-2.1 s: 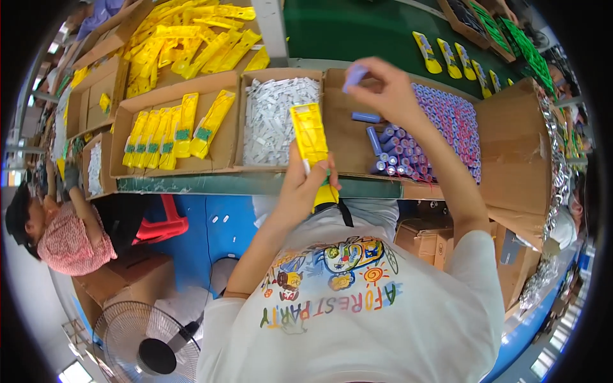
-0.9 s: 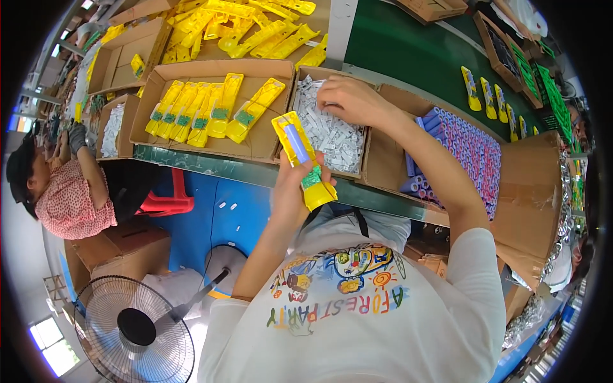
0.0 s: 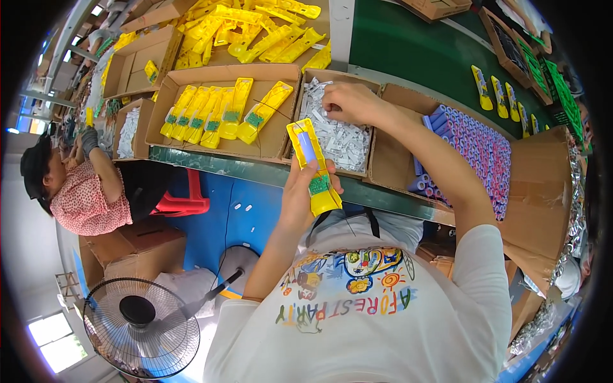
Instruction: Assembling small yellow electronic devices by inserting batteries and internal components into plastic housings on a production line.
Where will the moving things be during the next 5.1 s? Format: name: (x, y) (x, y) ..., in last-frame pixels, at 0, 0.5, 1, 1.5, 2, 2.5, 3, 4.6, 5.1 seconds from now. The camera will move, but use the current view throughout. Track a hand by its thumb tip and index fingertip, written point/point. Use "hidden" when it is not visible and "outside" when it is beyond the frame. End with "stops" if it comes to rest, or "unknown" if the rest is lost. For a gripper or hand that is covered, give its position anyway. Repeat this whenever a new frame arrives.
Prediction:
yellow plastic housing: (313, 166) (319, 162) (380, 130) (429, 104) (476, 80) stops
yellow plastic housing: (264, 112) (264, 112) (264, 112) (280, 106) (347, 132) (372, 135) (358, 140) (314, 156) (304, 148)
purple cylindrical battery: (307, 148) (319, 148) (386, 117) (432, 94) (473, 76) stops
purple cylindrical battery: hidden hidden hidden (418, 135) (418, 135) (418, 135) (413, 135) (305, 139) (287, 133)
small white plastic piece: (326, 112) (322, 124) hidden hidden hidden hidden hidden hidden hidden
small white plastic piece: hidden hidden hidden hidden hidden hidden hidden (336, 115) (324, 127)
left hand: (312, 160)/(315, 148) (325, 158)/(323, 149) (335, 142)/(336, 125) (295, 103)/(294, 98) (353, 153)/(348, 122) (368, 145)/(372, 139) (363, 158)/(359, 141) (324, 162)/(313, 139) (313, 136)/(303, 124)
right hand: (333, 113)/(334, 110) (328, 129)/(330, 119) (395, 81)/(388, 75) (439, 57)/(430, 36) (357, 143)/(361, 143) (389, 132)/(380, 144) (401, 141)/(401, 130) (342, 127)/(338, 118) (333, 126)/(335, 122)

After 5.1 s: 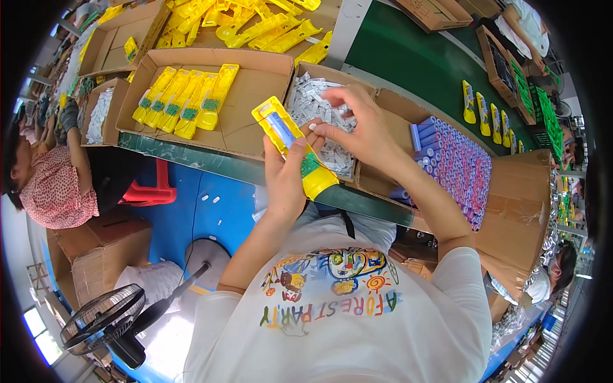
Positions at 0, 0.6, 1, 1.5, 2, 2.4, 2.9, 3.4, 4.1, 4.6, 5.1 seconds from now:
yellow plastic housing: (294, 148) (325, 155) (466, 92) (470, 107) stops
yellow plastic housing: (217, 97) (217, 97) (228, 81) (286, 110) (330, 139) (350, 143) (341, 147) (351, 170) (285, 161) (285, 166) (298, 167)
yellow plastic housing: (195, 105) (195, 105) (206, 75) (278, 91) (271, 96) stops
purple cylindrical battery: (282, 131) (326, 141) (471, 85) (470, 94) (470, 94) (470, 94) (470, 94) hidden hidden hidden hidden
purple cylindrical battery: hidden hidden hidden hidden hidden hidden hidden (359, 151) (278, 147) (278, 152) (295, 154)
left hand: (303, 135)/(291, 121) (336, 156)/(332, 137) (214, 96)/(208, 76) (300, 111)/(294, 93) (331, 156)/(333, 132) (345, 153)/(346, 136) (343, 164)/(347, 143) (353, 178)/(357, 147) (291, 172)/(285, 142) (286, 173)/(286, 144) (291, 158)/(303, 149)
right hand: (324, 127)/(327, 122) (332, 114)/(342, 114) (469, 69)/(467, 62) (344, 146)/(324, 135) (339, 148)/(342, 148) (359, 150)/(359, 149) (411, 136)/(413, 134) (372, 174)/(356, 162) (326, 118)/(323, 112) (307, 117)/(301, 110) (326, 121)/(323, 109)

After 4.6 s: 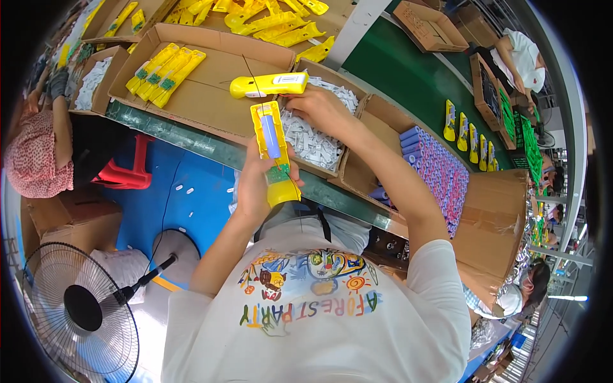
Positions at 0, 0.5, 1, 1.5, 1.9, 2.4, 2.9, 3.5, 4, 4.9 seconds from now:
yellow plastic housing: (274, 153) (287, 156) (299, 161) (397, 103) (446, 110) stops
yellow plastic housing: (269, 85) (269, 85) (269, 85) (269, 85) (259, 65) (311, 121) (327, 143) (319, 162) (276, 152) (328, 146)
purple cylindrical battery: (271, 137) (287, 141) (303, 152) (410, 91) (427, 97) (448, 106) stops
purple cylindrical battery: hidden hidden hidden hidden hidden hidden (380, 171) (325, 142) (274, 134) (331, 135)
small white plastic piece: hidden (314, 109) (307, 125) hidden hidden hidden hidden hidden hidden hidden
small white plastic piece: hidden hidden hidden hidden hidden hidden hidden hidden (304, 108) (332, 112)
left hand: (273, 161)/(276, 134) (281, 146)/(292, 141) (307, 165)/(300, 145) (287, 125)/(287, 103) (265, 84)/(274, 65) (314, 148)/(315, 113) (327, 162)/(330, 140) (321, 168)/(327, 148) (281, 158)/(279, 136) (335, 151)/(327, 129)
right hand: (298, 113)/(293, 106) (318, 117)/(317, 105) (314, 136)/(321, 111) (419, 76)/(412, 66) (430, 83)/(428, 70) (335, 130)/(327, 124) (377, 160)/(389, 154) (332, 172)/(322, 151) (308, 109)/(307, 105) (341, 109)/(352, 122)

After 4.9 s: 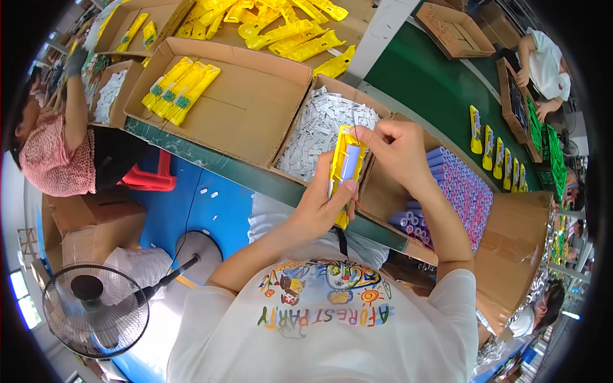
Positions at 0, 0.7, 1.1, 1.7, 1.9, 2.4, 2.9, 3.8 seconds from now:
yellow plastic housing: (193, 94) (227, 95) (326, 154) (360, 171) (353, 175) (367, 199) (362, 191) (286, 170)
purple cylindrical battery: hidden hidden hidden hidden hidden (419, 189) (348, 181) (283, 154)
left hand: (353, 181)/(347, 155) (218, 112)/(212, 102) (338, 170)/(334, 131) (352, 180)/(357, 156) (349, 187)/(356, 163) (364, 214)/(375, 184) (359, 204)/(364, 169) (294, 182)/(290, 152)
right hand: (362, 135)/(373, 148) (467, 95)/(466, 91) (360, 192)/(353, 183) (360, 189)/(365, 188) (369, 199)/(377, 194) (425, 197)/(430, 187) (376, 220)/(365, 199) (331, 139)/(331, 131)

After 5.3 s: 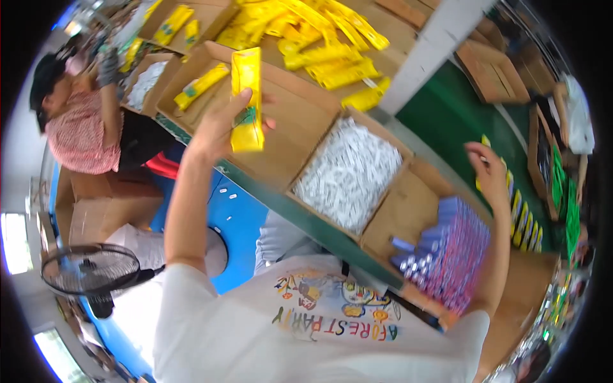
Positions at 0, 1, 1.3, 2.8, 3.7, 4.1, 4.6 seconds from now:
yellow plastic housing: (246, 101) (353, 211) (354, 204) (356, 205) (320, 198) (330, 204) (332, 205)
purple cylindrical battery: hidden hidden hidden (364, 196) (323, 183) (336, 187) (337, 194)
small white plastic piece: hidden hidden hidden hidden (348, 159) (343, 166) (343, 174)
left hand: (249, 99)/(256, 98) (347, 217)/(357, 209) (351, 221)/(354, 198) (346, 229)/(354, 193) (315, 215)/(318, 186) (328, 216)/(329, 193) (333, 220)/(332, 194)
right hand: (472, 155)/(470, 146) (371, 222)/(374, 218) (353, 243)/(359, 242) (360, 213)/(371, 221) (353, 165)/(351, 157) (352, 168)/(350, 160) (356, 177)/(360, 167)

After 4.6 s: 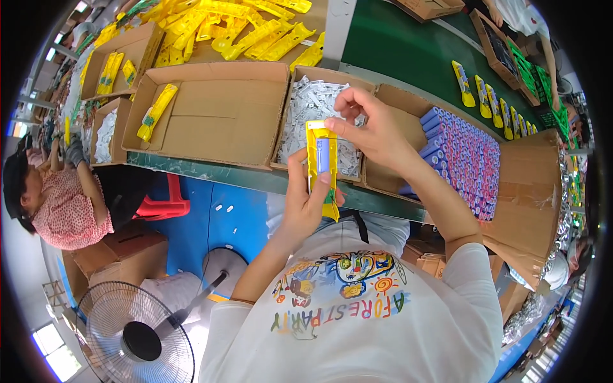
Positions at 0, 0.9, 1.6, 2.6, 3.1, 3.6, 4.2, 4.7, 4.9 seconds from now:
yellow plastic housing: (323, 169) (456, 74) stops
yellow plastic housing: (157, 112) (271, 106) (362, 152) (354, 176) (304, 170) (326, 171) (331, 170) (343, 178) (349, 182)
purple cylindrical battery: (324, 158) (456, 69) stops
purple cylindrical battery: hidden hidden hidden (359, 149) (303, 151) (329, 154) (334, 154) (346, 159) (352, 164)
small white plastic piece: hidden hidden hidden hidden hidden (338, 126) (331, 131) (342, 131) (348, 134)
left hand: (328, 172)/(317, 150) (286, 132)/(277, 105) (366, 166)/(361, 133) (360, 180)/(361, 156) (315, 171)/(309, 144) (336, 167)/(338, 158) (340, 170)/(341, 158) (350, 176)/(356, 161) (355, 179)/(362, 164)
right hand: (331, 123)/(331, 113) (422, 71)/(415, 67) (370, 169)/(370, 166) (369, 193)/(353, 176) (346, 115)/(347, 108) (350, 133)/(341, 121) (342, 130)/(344, 122) (349, 132)/(345, 126) (355, 134)/(353, 125)

